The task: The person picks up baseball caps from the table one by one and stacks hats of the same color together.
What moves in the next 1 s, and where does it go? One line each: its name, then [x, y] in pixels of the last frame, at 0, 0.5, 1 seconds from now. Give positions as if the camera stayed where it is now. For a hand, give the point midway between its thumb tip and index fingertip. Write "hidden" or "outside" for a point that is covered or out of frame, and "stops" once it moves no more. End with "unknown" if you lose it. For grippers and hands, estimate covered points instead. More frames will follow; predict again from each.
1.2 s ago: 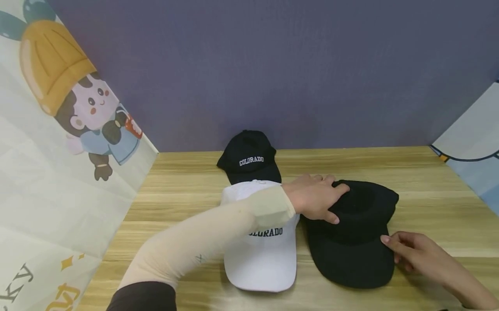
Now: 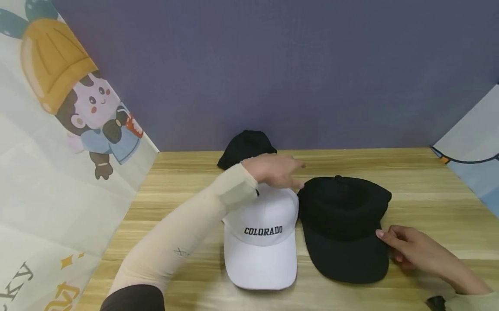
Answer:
black COLORADO cap: [246, 149] [246, 149] [265, 143]
plain black cap: [345, 227] [348, 216] [348, 216]
left hand: [310, 175] [235, 143] [233, 142]
right hand: [392, 242] [402, 191] [340, 158]

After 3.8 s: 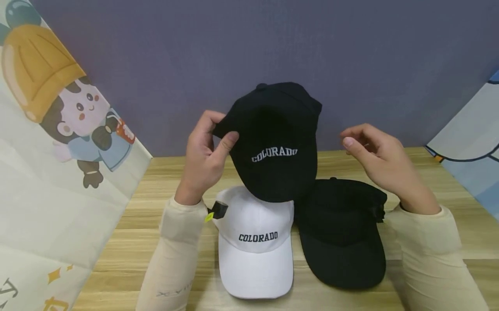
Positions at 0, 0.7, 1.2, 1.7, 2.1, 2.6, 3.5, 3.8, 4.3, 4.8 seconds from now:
black COLORADO cap: [273, 143] [322, 182] [340, 198] [355, 210] [355, 219] [355, 236] [350, 234] [350, 230] [351, 223] [350, 228]
left hand: [236, 130] [290, 161] [309, 172] [327, 185] [332, 194] [327, 208] [339, 220] [345, 227] unknown
right hand: [349, 140] [376, 138] [385, 156] [394, 165] [392, 182] [381, 195] [363, 189] [361, 185] [355, 186] [350, 190]

